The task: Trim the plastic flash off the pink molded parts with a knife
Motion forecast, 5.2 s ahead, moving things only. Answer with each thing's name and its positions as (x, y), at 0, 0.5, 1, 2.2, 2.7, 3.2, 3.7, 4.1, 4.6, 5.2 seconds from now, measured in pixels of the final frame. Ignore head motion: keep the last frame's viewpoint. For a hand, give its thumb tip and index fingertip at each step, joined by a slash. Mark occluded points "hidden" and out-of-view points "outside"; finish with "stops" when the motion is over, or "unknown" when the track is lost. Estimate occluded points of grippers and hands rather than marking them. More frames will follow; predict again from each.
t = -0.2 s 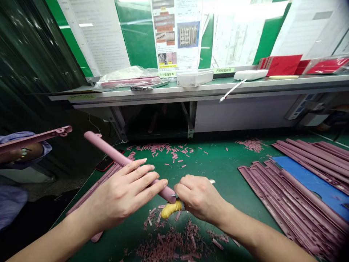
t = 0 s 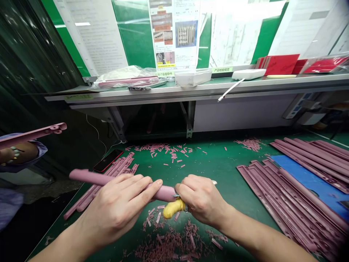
small trimming knife: (179, 196) (180, 191) (177, 187) (199, 191) (211, 163) (186, 174) (186, 180) (185, 188) (188, 185) (190, 173)
long pink molded shell with hinge loops: (124, 185) (118, 224) (135, 221) (183, 168) (252, 185) stops
long pink molded shell with end hole: hidden hidden hidden hidden (155, 136) (167, 184) (162, 190) (153, 196) (148, 193) (143, 191)
left hand: (144, 198)/(161, 185) (156, 212)/(167, 188) (160, 210)/(165, 184) (171, 150)/(169, 149) (155, 130)/(158, 131) (175, 204)/(174, 196) (157, 194)/(167, 193) (155, 198)/(167, 189) (151, 198)/(156, 186) (149, 193)/(146, 174)
right hand: (178, 193)/(182, 200) (180, 188)/(180, 192) (177, 185)/(177, 191) (186, 189)/(186, 177) (207, 165)/(202, 158) (169, 175)/(170, 168) (198, 179)/(190, 181) (188, 194)/(179, 179) (192, 190)/(179, 174) (191, 184)/(183, 170)

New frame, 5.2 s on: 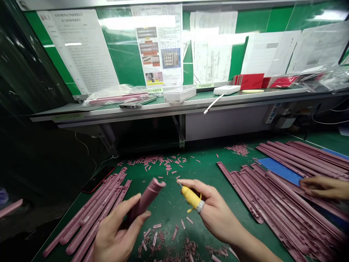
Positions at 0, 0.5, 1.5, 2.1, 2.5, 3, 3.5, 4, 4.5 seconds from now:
small trimming knife: (183, 187) (174, 197) (155, 234) (161, 201) (178, 162) (176, 176) (163, 202) (162, 218) outside
long pink molded shell with end hole: (136, 211) (152, 214) (151, 219) (150, 213) (161, 215) (157, 219) (154, 224) (145, 193) (144, 190)
left hand: (143, 212)/(139, 193) (153, 186)/(155, 181) (151, 170)/(156, 164) (149, 168)/(153, 163) (163, 179)/(166, 172) (165, 188)/(165, 179) (165, 184)/(166, 175) (148, 156)/(149, 151) (146, 154)/(146, 149)
right hand: (184, 198)/(176, 185) (177, 209)/(169, 208) (157, 244)/(168, 241) (166, 205)/(161, 195) (184, 168)/(179, 160) (170, 184)/(172, 176) (165, 207)/(173, 208) (156, 249)/(159, 216) outside

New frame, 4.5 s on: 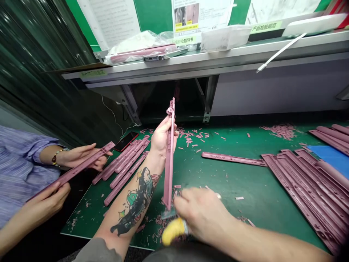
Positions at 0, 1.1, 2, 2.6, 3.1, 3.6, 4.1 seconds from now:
small trimming knife: (171, 213) (201, 137) (198, 183) (184, 178) (192, 177) (220, 167) (196, 175)
long pink molded shell with end hole: (170, 154) (186, 175) (160, 166) (149, 140) (106, 123) (167, 165) (157, 140)
left hand: (172, 119)/(173, 113) (186, 153)/(192, 154) (156, 163)/(163, 149) (173, 178)/(177, 147) (126, 152)/(143, 123) (182, 181)/(198, 168) (171, 171)/(197, 168)
right hand: (174, 218)/(182, 214) (197, 143)/(203, 157) (206, 188)/(198, 183) (195, 183)/(185, 180) (180, 185)/(177, 181) (206, 178)/(200, 178) (192, 175)/(201, 179)

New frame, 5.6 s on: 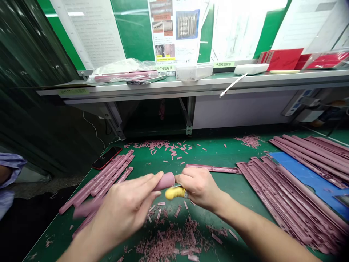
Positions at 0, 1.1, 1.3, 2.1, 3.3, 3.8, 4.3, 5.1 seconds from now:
small trimming knife: (178, 186) (159, 203) (159, 205) (176, 248) (219, 168) hidden hidden (210, 192)
long pink molded shell with end hole: (125, 196) (146, 174) (148, 174) (147, 174) hidden hidden hidden (228, 181)
long pink molded shell: (214, 169) (214, 169) (214, 169) (214, 169) (213, 169) hidden hidden (244, 177)
long pink molded shell with hinge loops: hidden hidden hidden hidden hidden (161, 112) (166, 131) (184, 190)
left hand: (158, 192)/(168, 175) (150, 156)/(152, 157) (152, 157)/(153, 156) (148, 157)/(153, 157) unknown
right hand: (175, 186)/(181, 187) (146, 237)/(163, 212) (146, 227)/(165, 206) (168, 217)/(156, 230) (220, 170)/(218, 171) (163, 119)/(165, 118) (166, 128)/(168, 126) (185, 194)/(186, 186)

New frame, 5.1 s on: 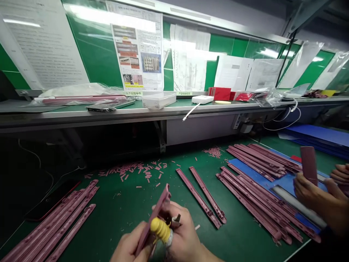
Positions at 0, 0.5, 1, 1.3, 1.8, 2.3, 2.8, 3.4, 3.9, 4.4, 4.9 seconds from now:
small trimming knife: (177, 220) (178, 232) (155, 238) (154, 192) (157, 202) (159, 206) (157, 201) (157, 207) (155, 197) (149, 186) (125, 256)
long pink molded shell with hinge loops: (151, 226) (131, 233) (112, 240) (118, 245) (124, 245) (120, 248) (102, 232) (80, 222) (107, 235) (128, 245) (121, 240)
right hand: (151, 232)/(154, 220) (158, 235)/(160, 244) (159, 237)/(152, 233) (165, 200)/(155, 192) (159, 218)/(154, 202) (165, 206)/(160, 211) (149, 228)/(155, 211) (154, 205)/(160, 208) (156, 203)/(151, 199) (143, 197)/(150, 192) (134, 260)/(140, 258)

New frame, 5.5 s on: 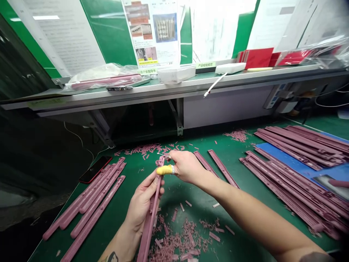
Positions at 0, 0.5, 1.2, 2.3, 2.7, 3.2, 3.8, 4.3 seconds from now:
small trimming knife: (168, 155) outside (167, 162) (159, 209) (159, 202) (165, 234) (187, 189) (171, 198)
long pink molded shell with hinge loops: (152, 211) (142, 189) (150, 211) (103, 205) (96, 224) (78, 187) (138, 183) (118, 176)
left hand: (160, 180)/(161, 171) (147, 156)/(147, 148) (155, 181)/(160, 171) (114, 220)/(100, 183) (99, 239)/(125, 210) (57, 184)/(72, 164) (147, 188)/(141, 167) (135, 196)/(154, 190)
right hand: (160, 167)/(171, 163) outside (161, 176)/(172, 173) (169, 211)/(160, 206) (167, 204)/(161, 200) (156, 233)/(150, 221) (166, 202)/(168, 202) (169, 207)/(167, 198)

